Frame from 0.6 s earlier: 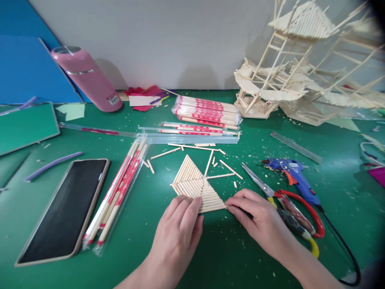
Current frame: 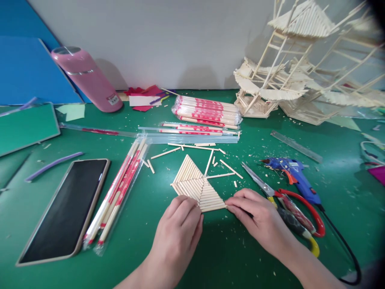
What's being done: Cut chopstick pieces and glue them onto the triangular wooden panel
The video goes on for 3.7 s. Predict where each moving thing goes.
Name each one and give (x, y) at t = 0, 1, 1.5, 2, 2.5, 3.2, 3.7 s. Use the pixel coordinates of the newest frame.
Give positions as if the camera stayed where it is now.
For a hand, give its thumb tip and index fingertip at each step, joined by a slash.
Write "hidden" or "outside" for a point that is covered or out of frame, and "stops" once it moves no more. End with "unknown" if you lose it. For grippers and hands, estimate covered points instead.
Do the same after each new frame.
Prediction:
wooden chopstick piece: (211, 209) (212, 209) (212, 210) (231, 222) (233, 218) (236, 231) (234, 235)
left hand: (200, 215)/(207, 215) (200, 214)/(207, 216) (202, 217)/(207, 215) (228, 230)/(235, 216) (204, 220)/(208, 202) (235, 238)/(239, 235) (225, 242)/(235, 238)
right hand: (233, 206)/(224, 205) (233, 206)/(225, 208) (234, 208)/(227, 211) (250, 221)/(242, 224) (256, 219)/(251, 225) (248, 233)/(241, 238) (284, 216)/(278, 203)

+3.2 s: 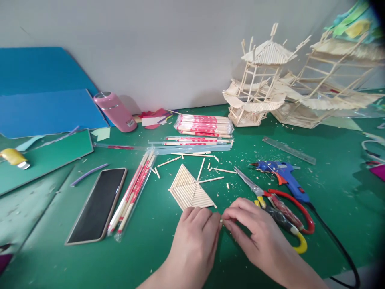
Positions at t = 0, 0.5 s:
left hand: (219, 225)/(225, 225) (210, 227)/(221, 227)
right hand: (229, 221)/(224, 226) (263, 209)/(259, 199)

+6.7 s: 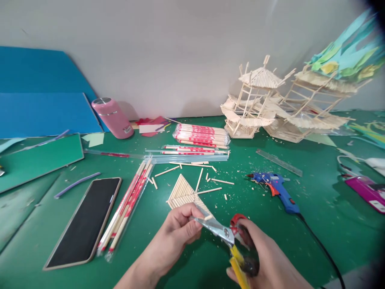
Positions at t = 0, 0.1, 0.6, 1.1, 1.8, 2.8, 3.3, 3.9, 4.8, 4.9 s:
red and yellow handled scissors: (235, 244) (237, 244) (240, 246) (239, 244) (237, 240) (239, 241) (239, 241) (241, 240) (230, 235) (229, 234)
wooden chopstick piece: (203, 220) (204, 221) (208, 226) (204, 219) (204, 219) (205, 221) (207, 222) (208, 221) (197, 210) (196, 209)
left hand: (203, 222)/(203, 228) (202, 223)/(203, 228) (208, 230)/(206, 233) (205, 221)/(203, 226) (204, 220)/(202, 225) (206, 223)/(204, 227) (208, 224)/(205, 228) (209, 223)/(207, 228) (198, 211)/(199, 218) (197, 211)/(196, 221)

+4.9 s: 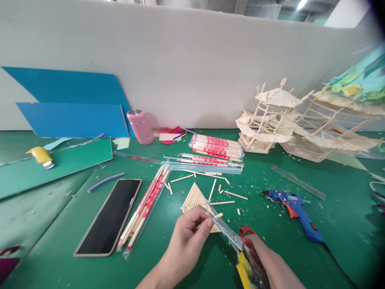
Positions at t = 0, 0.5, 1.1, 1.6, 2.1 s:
left hand: (215, 219)/(213, 230) (214, 218)/(214, 228) (215, 227)/(214, 225) (219, 228)/(216, 227) (216, 225)/(213, 223)
right hand: (244, 280)/(235, 241) (254, 279)/(244, 254) (257, 257)/(242, 237) (253, 249)/(243, 246) (252, 247)/(252, 245)

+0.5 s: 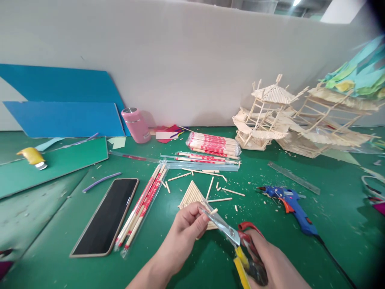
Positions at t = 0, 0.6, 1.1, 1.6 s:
left hand: (211, 214)/(210, 225) (212, 223)/(210, 221) (215, 224)/(213, 223) (212, 222)/(210, 220)
right hand: (251, 273)/(241, 249) (253, 251)/(239, 233) (249, 244)/(240, 241) (248, 241)/(249, 240)

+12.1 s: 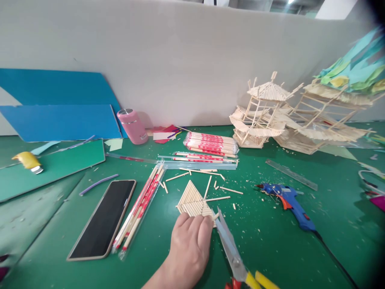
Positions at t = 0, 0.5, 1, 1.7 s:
left hand: (207, 227)/(214, 225) (210, 213)/(213, 224) (212, 215)/(215, 225) (216, 224)/(220, 230)

